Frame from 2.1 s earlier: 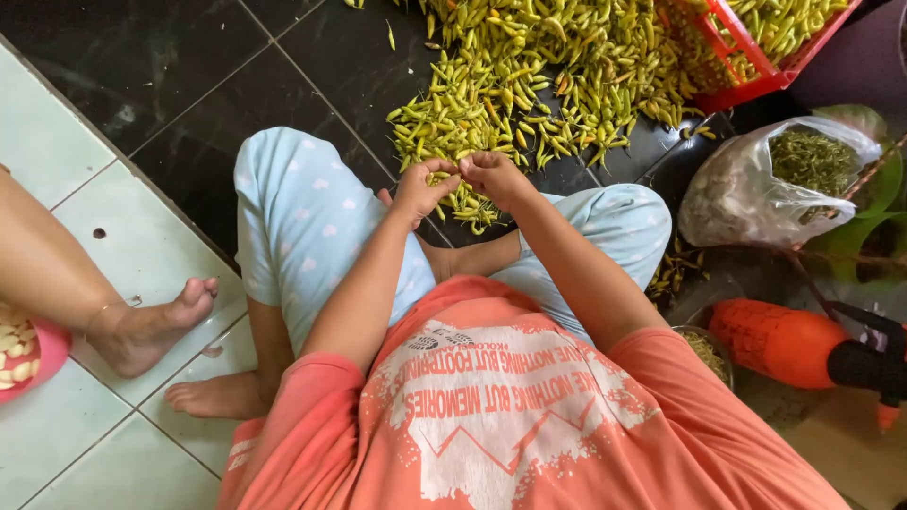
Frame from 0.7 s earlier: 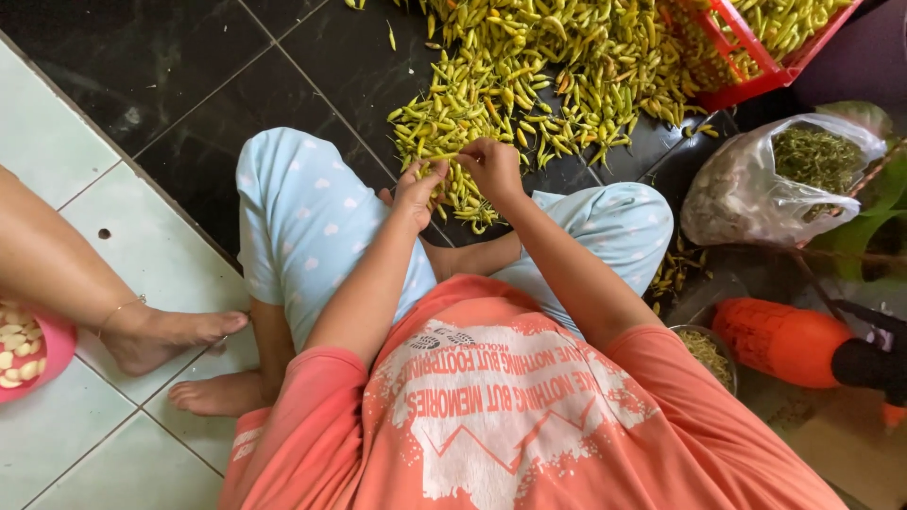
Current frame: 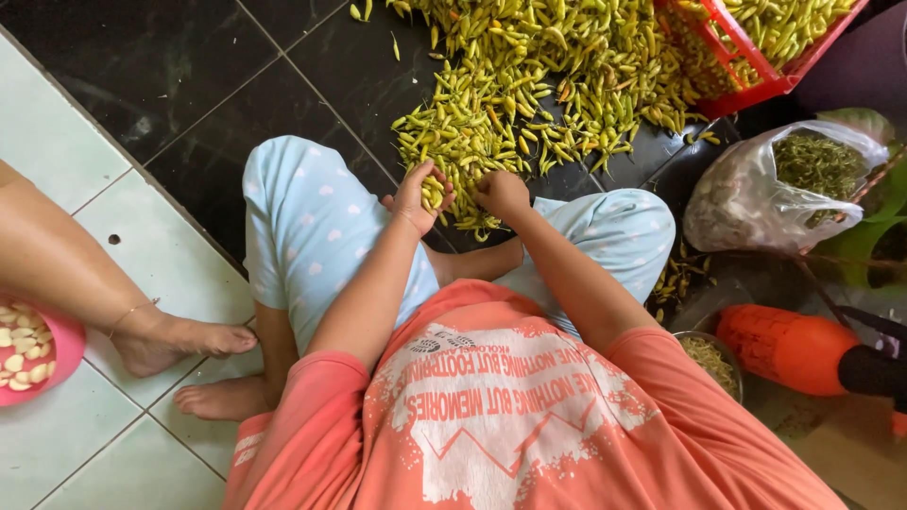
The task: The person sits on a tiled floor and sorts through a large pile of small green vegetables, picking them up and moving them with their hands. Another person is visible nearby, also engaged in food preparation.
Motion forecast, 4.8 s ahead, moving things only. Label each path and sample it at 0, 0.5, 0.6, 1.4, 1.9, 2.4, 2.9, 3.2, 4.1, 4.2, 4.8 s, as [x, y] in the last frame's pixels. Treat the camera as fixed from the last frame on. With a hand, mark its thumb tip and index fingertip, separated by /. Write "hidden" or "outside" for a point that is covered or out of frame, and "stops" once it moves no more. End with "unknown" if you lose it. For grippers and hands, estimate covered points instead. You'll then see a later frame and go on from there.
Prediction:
handful of green chilies: [432, 191] [444, 190] [446, 191] [440, 202] [441, 199] [441, 206] [442, 204] [436, 193] [443, 183] [445, 185] [452, 196]
left hand: [433, 160]/[435, 169] [464, 185]/[455, 177] [466, 190]/[460, 182] [445, 177]/[452, 170] [460, 181]/[452, 182] [443, 176]/[446, 184] [453, 178]/[445, 177] [450, 174]/[443, 167] [461, 175]/[460, 166] [464, 175]/[463, 165] [459, 165]/[463, 163]
right hand: [475, 195]/[479, 195] [470, 186]/[475, 176] [468, 186]/[475, 174] [471, 165]/[475, 158] [463, 190]/[465, 189] [486, 166]/[484, 154] [472, 184]/[475, 174] [458, 179]/[458, 175] [467, 170]/[466, 173] [469, 169]/[469, 173] [479, 170]/[481, 183]

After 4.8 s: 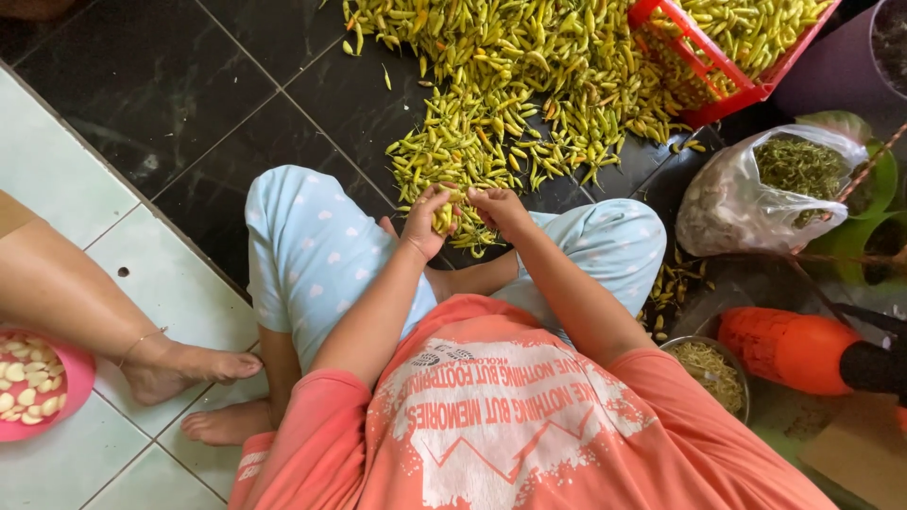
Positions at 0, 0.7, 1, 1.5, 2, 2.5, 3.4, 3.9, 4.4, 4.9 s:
handful of green chilies: [445, 217] [480, 189] [493, 194] [502, 216] hidden hidden hidden hidden hidden hidden
small heap of green chilies: [449, 156] [449, 156] [449, 156] [449, 156] [449, 156] [449, 156] [425, 153] [443, 149] stops
left hand: [450, 187]/[454, 185] [482, 184]/[491, 173] [511, 201]/[524, 177] [503, 234]/[519, 211] [382, 191]/[383, 188] [415, 205]/[398, 211] [420, 179]/[401, 191] [432, 196]/[427, 197] [471, 204]/[458, 197] [472, 249]/[467, 249]
right hand: [471, 190]/[474, 203] [499, 156]/[484, 146] [499, 168]/[484, 163] [511, 197]/[496, 194] outside/[784, 4] [425, 125]/[434, 107] [457, 205]/[458, 155] [471, 175]/[467, 168] [464, 214]/[465, 207] [473, 236]/[479, 249]

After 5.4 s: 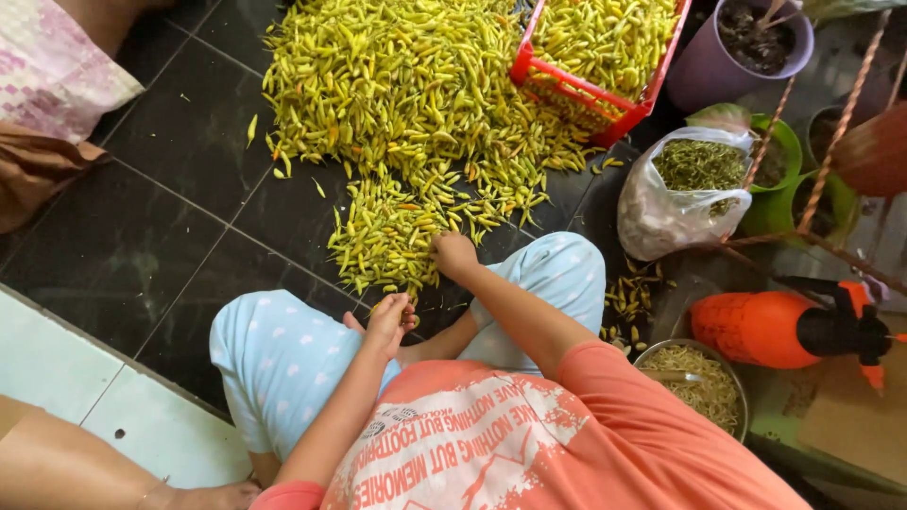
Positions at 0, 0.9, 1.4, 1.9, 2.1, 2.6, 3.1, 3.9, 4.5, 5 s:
handful of green chilies: hidden [409, 295] [389, 296] [386, 290] [396, 293] [381, 294] [406, 303] [407, 304] [402, 300] [329, 276]
left hand: [407, 292]/[409, 297] [430, 286]/[424, 283] [401, 286]/[402, 282] [396, 277]/[391, 275] [401, 269]/[400, 270] [372, 278]/[370, 274] [404, 279]/[407, 284] [408, 285]/[413, 280] [404, 274]/[403, 276] [322, 255]/[328, 252]
right hand: [431, 259]/[436, 253] [421, 284]/[423, 273] [419, 274]/[419, 268] [404, 274]/[408, 272] [405, 276]/[407, 273] [408, 275]/[409, 272] [405, 283]/[409, 278] [416, 236]/[433, 239] [407, 287]/[412, 281] [385, 289]/[382, 288]

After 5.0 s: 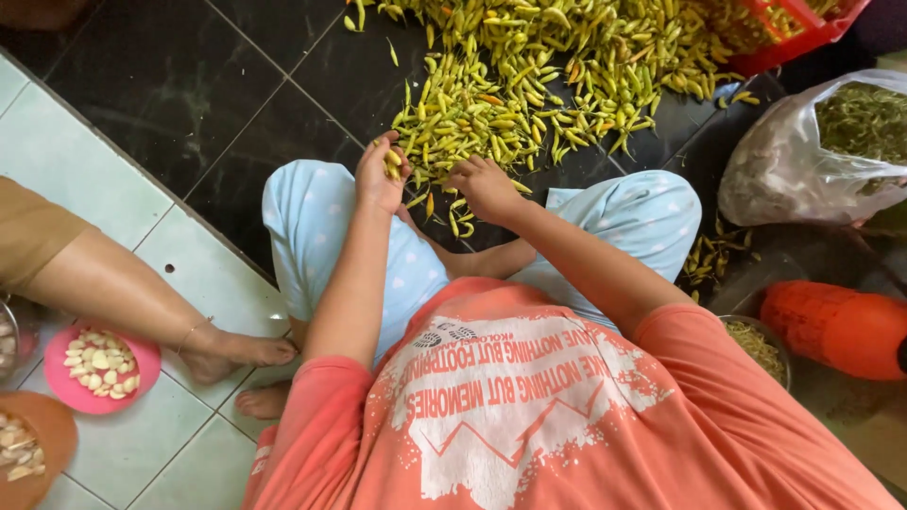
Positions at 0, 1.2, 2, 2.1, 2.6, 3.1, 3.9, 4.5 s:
handful of green chilies: [393, 163] [445, 198] [432, 194] [443, 195] [445, 179] [418, 181] [442, 188] [454, 182]
left hand: [389, 138]/[396, 135] [453, 164]/[451, 173] [436, 168]/[435, 165] [451, 170]/[447, 165] [473, 183]/[470, 173] [418, 152]/[427, 159] [458, 173]/[465, 161] [460, 151]/[455, 158]
right hand: [451, 193]/[448, 190] [459, 193]/[467, 192] [484, 188]/[483, 186] [477, 173]/[477, 171] [472, 163]/[475, 169] [459, 197]/[464, 187] [480, 202]/[488, 183] [481, 151]/[489, 156]

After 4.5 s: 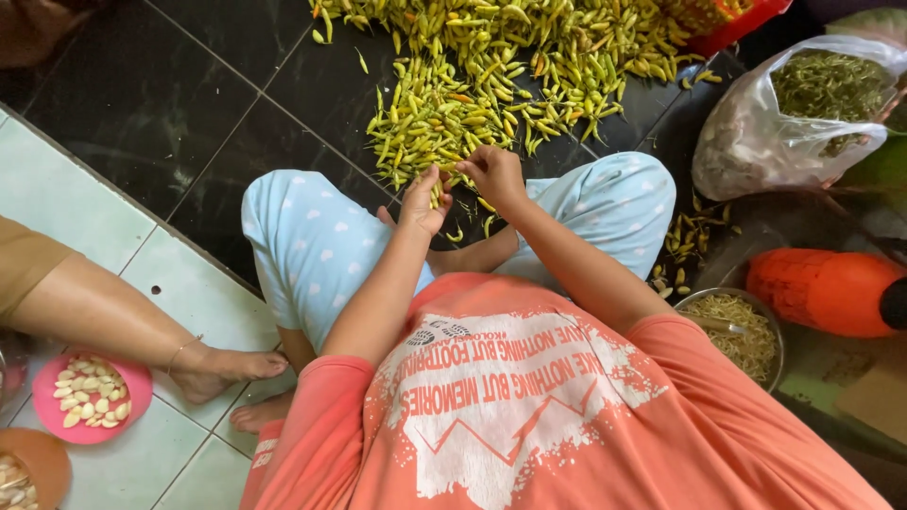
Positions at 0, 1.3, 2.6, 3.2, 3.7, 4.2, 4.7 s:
handful of green chilies: [435, 194] [409, 200] [428, 202] [436, 203] [444, 203] [431, 194] [444, 201]
left hand: [439, 164]/[435, 171] [423, 183]/[411, 179] [445, 186]/[439, 183] [448, 182]/[445, 177] [444, 180]/[454, 168] [441, 175]/[432, 175] [452, 183]/[452, 179]
right hand: [457, 162]/[465, 167] [452, 214]/[452, 200] [452, 189]/[453, 184] [475, 148]/[476, 146] [491, 134]/[496, 133] [456, 174]/[460, 175] [463, 166]/[465, 165]

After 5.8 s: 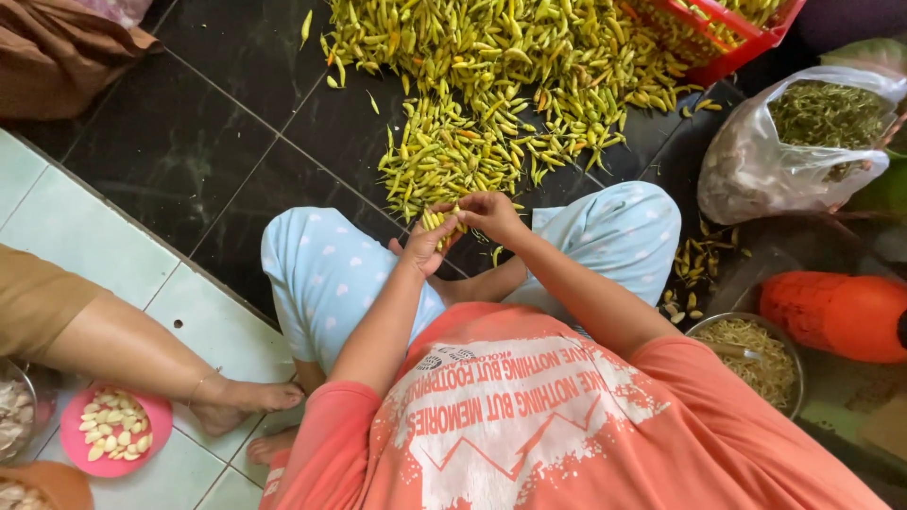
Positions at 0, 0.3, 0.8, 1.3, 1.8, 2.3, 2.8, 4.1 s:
handful of green chilies: [437, 225] [440, 230] [445, 225] [445, 233] [450, 230] [450, 232] [444, 235] [450, 249]
left hand: [456, 215]/[450, 206] [456, 221]/[450, 213] [468, 226]/[463, 214] [438, 201]/[459, 206] [447, 200]/[456, 197] [457, 209]/[454, 209] [448, 215]/[451, 208] [450, 219]/[449, 225]
right hand: [457, 214]/[458, 200] [455, 210]/[457, 203] [465, 190]/[463, 188] [430, 144]/[430, 139] [464, 203]/[470, 196] [467, 211]/[468, 218] [445, 164]/[441, 146] [455, 226]/[467, 234]

